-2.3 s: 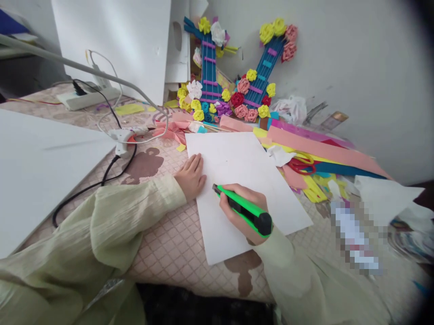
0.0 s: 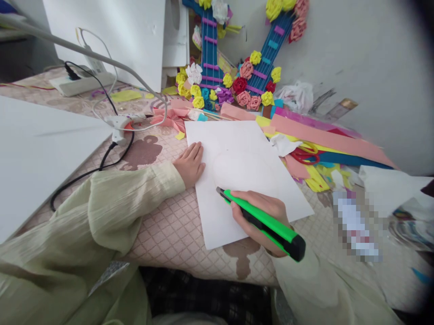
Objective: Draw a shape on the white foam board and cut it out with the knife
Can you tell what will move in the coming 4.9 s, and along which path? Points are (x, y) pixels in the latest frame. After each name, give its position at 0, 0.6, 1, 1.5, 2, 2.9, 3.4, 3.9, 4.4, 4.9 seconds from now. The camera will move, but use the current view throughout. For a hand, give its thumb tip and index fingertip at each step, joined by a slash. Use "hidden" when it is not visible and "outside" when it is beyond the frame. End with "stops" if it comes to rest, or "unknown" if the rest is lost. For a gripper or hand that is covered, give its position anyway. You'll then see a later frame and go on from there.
white foam board: (239, 170) (240, 169) (238, 169) (239, 170) (238, 170) (232, 165) stops
green and black utility knife: (261, 221) (268, 227) (275, 231) (285, 226) (298, 224) (258, 194) (256, 198) (254, 205) (258, 210) (261, 212)
right hand: (236, 204)/(230, 197) (242, 210)/(234, 202) (247, 214)/(239, 205) (253, 215)/(244, 206) (261, 215)/(252, 207) (230, 187)/(226, 181) (228, 190)/(225, 183) (227, 194)/(221, 187) (230, 198)/(224, 192) (233, 200)/(226, 193)

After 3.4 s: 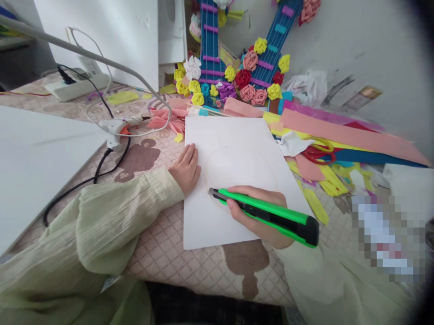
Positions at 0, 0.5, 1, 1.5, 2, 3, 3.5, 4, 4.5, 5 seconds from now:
green and black utility knife: (264, 213) (262, 223) (267, 228) (270, 231) (273, 232) (287, 227) (292, 224) (298, 221) (304, 218) (310, 216)
right hand: (232, 201)/(228, 194) (230, 207)/(223, 199) (234, 213)/(226, 205) (237, 215)/(229, 206) (240, 217)/(230, 208) (254, 220)/(242, 213) (260, 219)/(247, 215) (267, 221)/(254, 214) (273, 222)/(260, 215) (279, 221)/(267, 216)

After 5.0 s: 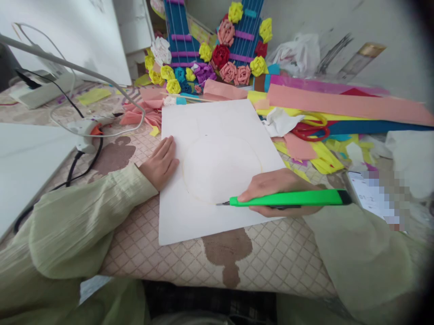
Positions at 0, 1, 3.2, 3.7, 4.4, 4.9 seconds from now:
white foam board: (217, 159) (218, 159) (185, 185) (178, 188) (222, 199) (227, 154)
green and black utility knife: (285, 200) (299, 195) (239, 251) (253, 272) (288, 321) (210, 158)
right hand: (254, 208)/(240, 205) (267, 207)/(250, 203) (211, 258)/(199, 241) (219, 272)/(201, 259) (214, 302)/(191, 268) (189, 160)/(187, 158)

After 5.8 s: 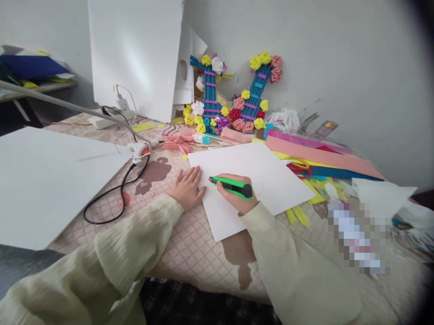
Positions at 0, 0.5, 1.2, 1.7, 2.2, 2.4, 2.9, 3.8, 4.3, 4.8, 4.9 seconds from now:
green and black utility knife: (231, 186) (232, 189) (237, 195) (241, 199) (247, 201) (249, 201) (254, 203) (266, 200) (269, 198) (272, 197) (273, 198)
right hand: (221, 183)/(215, 181) (221, 185)/(216, 183) (225, 190)/(219, 188) (228, 194)/(222, 191) (232, 198)/(226, 194) (234, 199)/(228, 194) (238, 200)/(231, 197) (249, 202)/(239, 198) (252, 203)/(242, 198) (258, 203)/(246, 199) (258, 203)/(247, 199)

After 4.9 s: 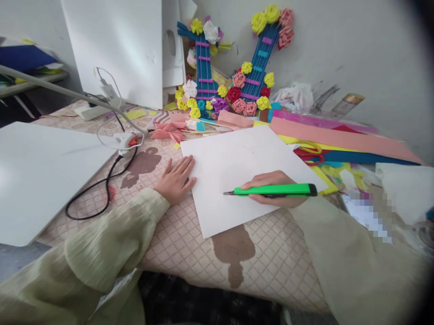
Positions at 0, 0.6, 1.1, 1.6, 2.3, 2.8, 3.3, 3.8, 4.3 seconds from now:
white foam board: (242, 170) (241, 171) (233, 158) (219, 181) (234, 200) (240, 200) stops
green and black utility knife: (271, 190) (275, 189) (268, 171) (253, 197) (208, 178) (206, 192) (207, 200) (211, 203) (214, 209)
left hand: (195, 178)/(195, 161) (195, 177)/(193, 158) (180, 191)/(181, 181) (155, 190)/(161, 183) (170, 168)/(171, 159) (182, 188)/(178, 169) stops
right hand: (253, 197)/(241, 192) (255, 196)/(244, 192) (242, 171)/(234, 162) (216, 193)/(209, 185) (192, 182)/(191, 181) (191, 189)/(189, 186) (192, 194)/(190, 189) (195, 197)/(192, 191) (198, 201)/(193, 194)

